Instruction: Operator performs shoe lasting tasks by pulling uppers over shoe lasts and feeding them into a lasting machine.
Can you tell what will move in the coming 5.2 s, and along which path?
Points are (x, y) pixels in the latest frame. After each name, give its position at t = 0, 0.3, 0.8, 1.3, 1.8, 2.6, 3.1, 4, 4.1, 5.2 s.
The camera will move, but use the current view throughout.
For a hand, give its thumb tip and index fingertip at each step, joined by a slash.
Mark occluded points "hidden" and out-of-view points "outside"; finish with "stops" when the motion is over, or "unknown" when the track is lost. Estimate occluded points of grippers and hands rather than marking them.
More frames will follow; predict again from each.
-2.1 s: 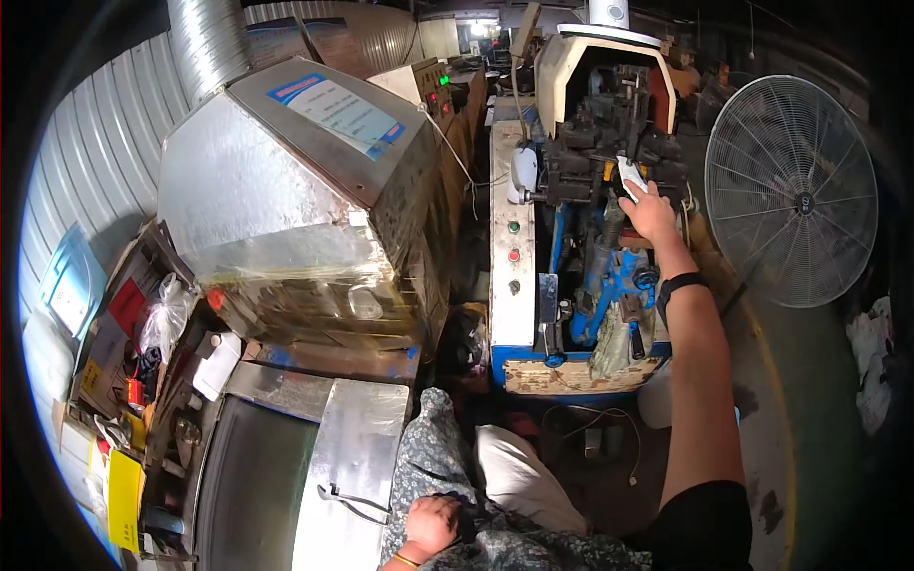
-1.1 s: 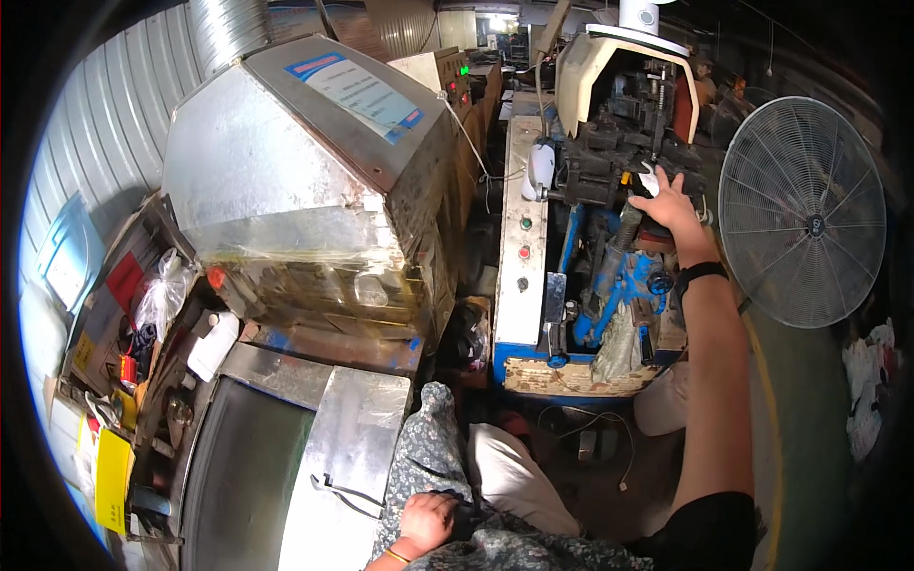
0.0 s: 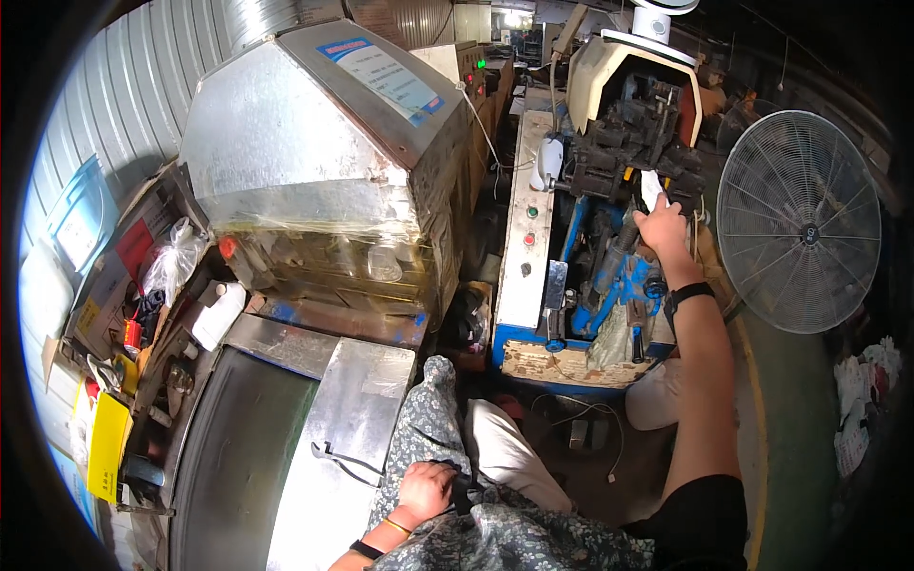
black shoe on a last with white insole: (650, 191) (652, 207) (486, 492) (503, 494) (495, 491) (502, 503) (506, 501) (499, 498) (499, 499) (492, 494)
metal lasting pliers: (340, 460) (340, 460) (340, 460) (340, 460) (338, 464) (501, 502) (517, 512) (517, 466) (512, 449) (464, 492)
left hand: (450, 482)/(454, 473) (449, 482)/(455, 474) (450, 501)/(442, 480) (468, 512)/(461, 488) (466, 503)/(457, 486) (474, 515)/(478, 487) (493, 504)/(491, 493) (491, 501)/(471, 487) (491, 501)/(471, 488) (462, 529)/(443, 491)
right hand: (639, 215)/(664, 193) (646, 248)/(673, 216) (513, 512)/(486, 471) (477, 470)/(481, 470) (355, 473)/(351, 455) (532, 523)/(536, 517) (543, 529)/(547, 520) (532, 470)/(546, 487) (529, 476)/(541, 490) (475, 492)/(498, 501)

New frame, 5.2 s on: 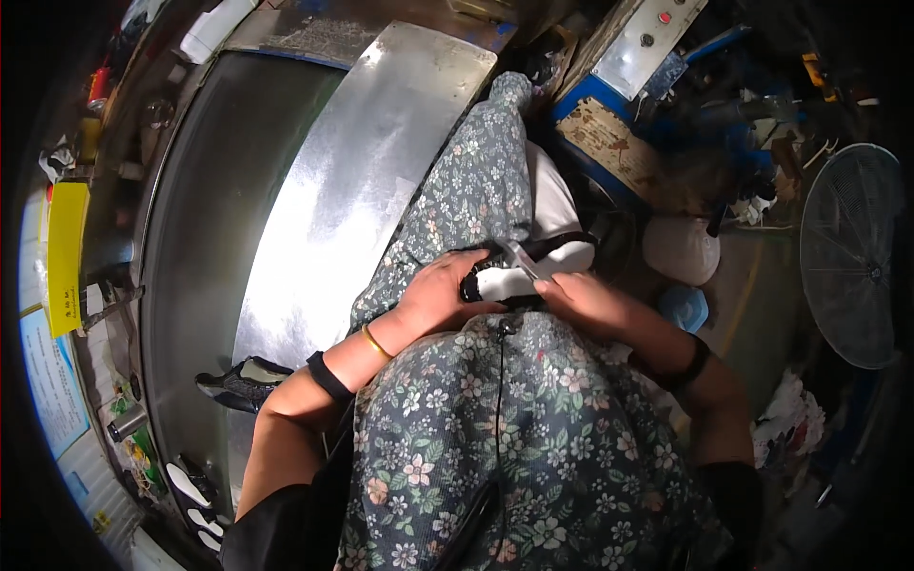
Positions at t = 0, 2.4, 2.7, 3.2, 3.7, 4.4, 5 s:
black shoe on a last with white insole: (528, 270) outside stops
black shoe on a last with white insole: (246, 384) (264, 404) (223, 321) (457, 300) (473, 228) (484, 214) (447, 213)
metal lasting pliers: (530, 267) (376, 118) stops
left hand: (495, 314)/(484, 251) (216, 391)/(221, 401) (239, 324)/(203, 287) (456, 119)/(486, 139) (483, 136)/(506, 152) (488, 179)/(476, 147) (440, 164)/(427, 182)
right hand: (541, 271)/(556, 291) (470, 153)/(461, 142) (482, 186)/(472, 181) (475, 179)/(478, 146) (490, 172)/(498, 152) (491, 204)/(504, 220) (471, 190)/(492, 168)

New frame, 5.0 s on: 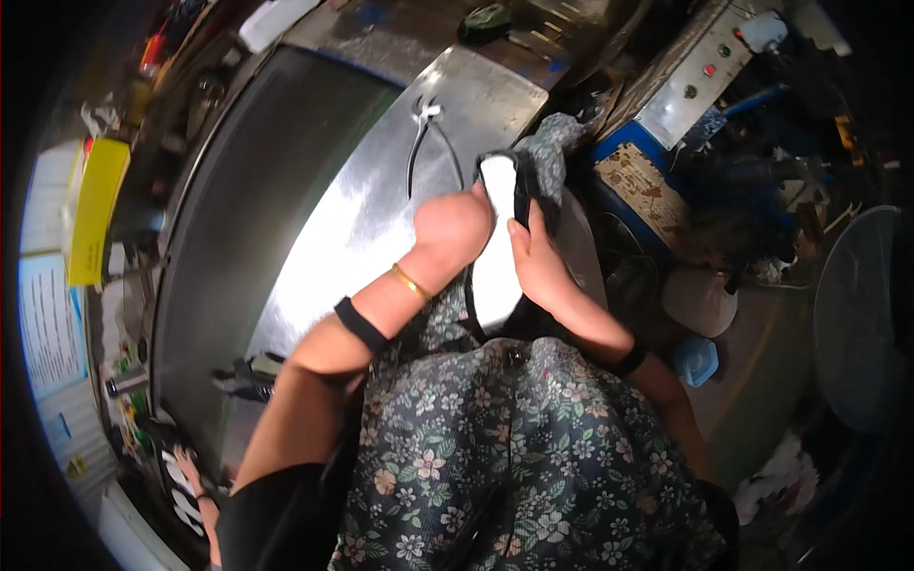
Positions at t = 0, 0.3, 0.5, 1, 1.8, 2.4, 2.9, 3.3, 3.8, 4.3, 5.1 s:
black shoe on a last with white insole: (498, 246) (486, 258) (497, 242) (775, 185) (859, 191) (850, 169) (854, 165) stops
black shoe on a last with white insole: (250, 380) (250, 380) (250, 380) (250, 380) (259, 367) (264, 360) (257, 365) (459, 239) (567, 279) (543, 251) (539, 247)
left hand: (485, 196)/(470, 210) (475, 235)/(455, 234) (468, 202)/(482, 201) (542, 265)/(548, 233) (511, 261)/(519, 242) (276, 294)/(251, 291) (229, 345)/(222, 344) (429, 289)/(445, 270) (538, 173)/(558, 192) (523, 196)/(522, 169) (499, 172)/(512, 164)
right hand: (510, 225)/(531, 206) (503, 239)/(521, 210) (517, 219)/(526, 192) (729, 254)/(755, 206) (808, 190)/(829, 180) (827, 171)/(836, 158) (696, 145)/(694, 131) (512, 130)/(508, 113) (556, 216)/(555, 197) (552, 227)/(536, 225) (540, 232)/(543, 206)

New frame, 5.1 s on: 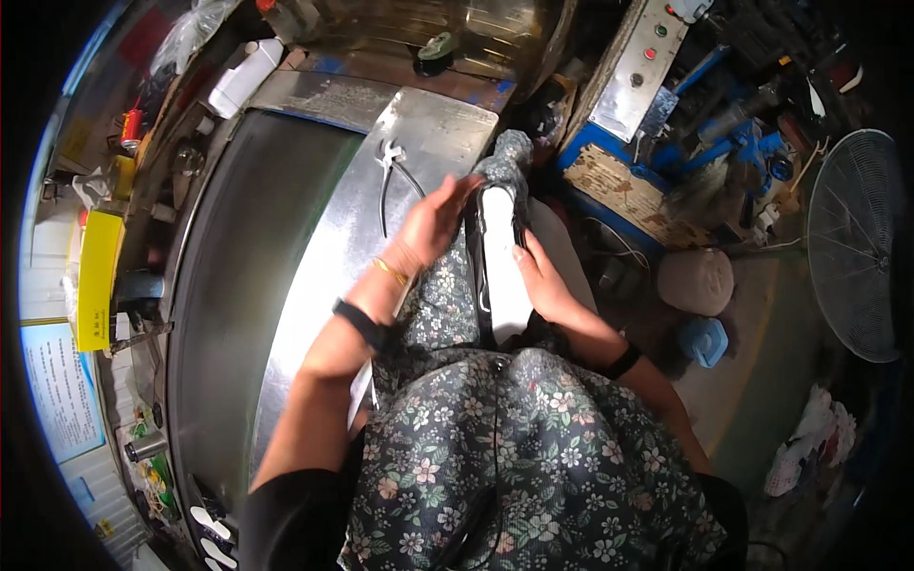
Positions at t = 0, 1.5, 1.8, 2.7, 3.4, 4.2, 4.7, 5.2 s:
black shoe on a last with white insole: (500, 261) (345, 240) (334, 258) (341, 230) (749, 115) (807, 130) (808, 116) hidden
black shoe on a last with white insole: hidden hidden hidden hidden hidden hidden (263, 411) (290, 420)
left hand: (461, 199)/(476, 188) (407, 311)/(385, 280) (499, 263)/(501, 239) (363, 256)/(321, 234) (483, 303)/(478, 259) (480, 305)/(475, 276) (397, 284)/(387, 266) (247, 416)/(248, 424)
right hand: (511, 248)/(511, 223) (806, 160)/(823, 145) (707, 182)/(748, 158) (558, 175)/(551, 161) (740, 180)/(761, 141) (775, 144)/(794, 129) (790, 125)/(795, 113) unknown

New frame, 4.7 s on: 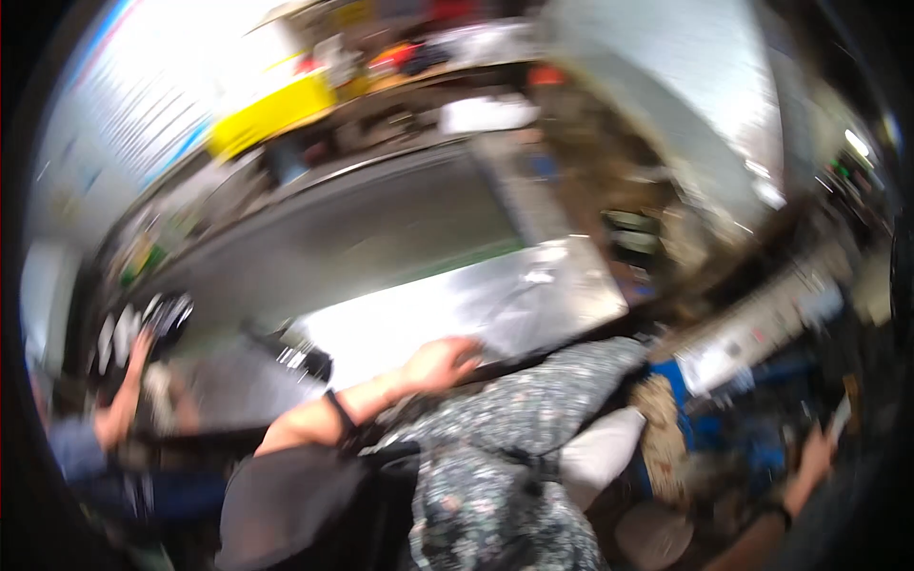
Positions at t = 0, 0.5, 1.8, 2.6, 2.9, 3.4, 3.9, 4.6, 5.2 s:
black shoe on a last with white insole: (293, 351) (292, 373) (577, 407) (565, 411) (554, 419) (549, 405) (554, 407) (536, 399) (542, 394)
left hand: (470, 366)/(473, 348) (260, 335)/(254, 340) (589, 404)/(597, 362) (587, 382)/(597, 345) (568, 384)/(573, 362) (563, 383)/(570, 360) (554, 342)/(562, 350) (538, 345)/(548, 359) (514, 418)/(523, 379)

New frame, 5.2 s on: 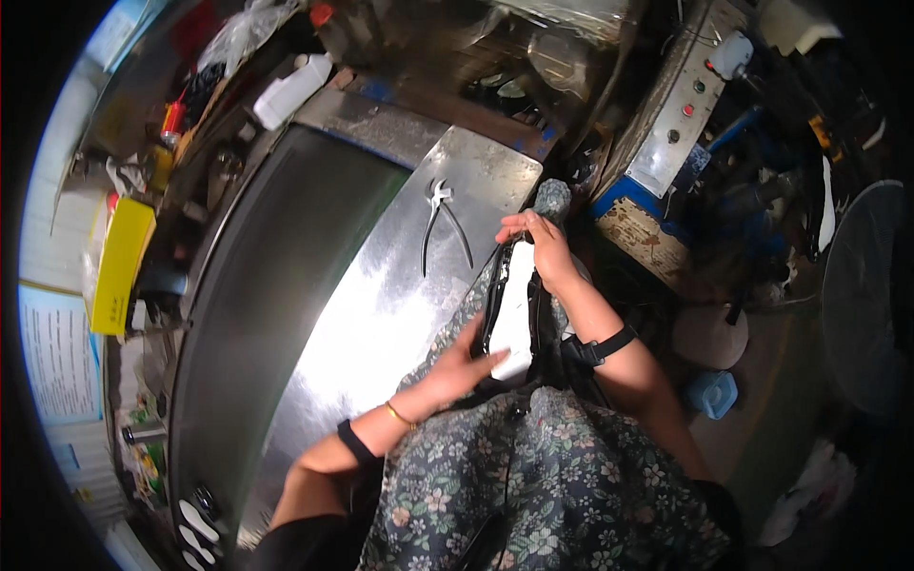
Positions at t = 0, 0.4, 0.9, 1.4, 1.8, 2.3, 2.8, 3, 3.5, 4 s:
black shoe on a last with white insole: (823, 207) (823, 207) (816, 185) (481, 280) (441, 93) (430, 87) stops
black shoe on a last with white insole: (513, 310) (423, 276) (414, 265) (407, 232) (407, 232) (404, 259) (567, 248) (785, 215) (835, 189) (837, 184)
left hand: (504, 346)/(487, 301) (425, 321)/(406, 273) (456, 337)/(456, 308) (436, 253)/(462, 247) (444, 107)/(427, 82) (438, 267)/(418, 218) (509, 261)/(501, 227) (542, 316)/(546, 290) (526, 320)/(529, 309) (539, 339)/(542, 326)
right hand: (523, 211)/(498, 222) (665, 163)/(656, 160) (790, 219)/(820, 195) (546, 298)/(533, 258) (626, 315)/(629, 305) (603, 308)/(602, 300) (546, 293)/(560, 232) (735, 271)/(762, 226) (815, 210)/(832, 190) (820, 209)/(831, 184)

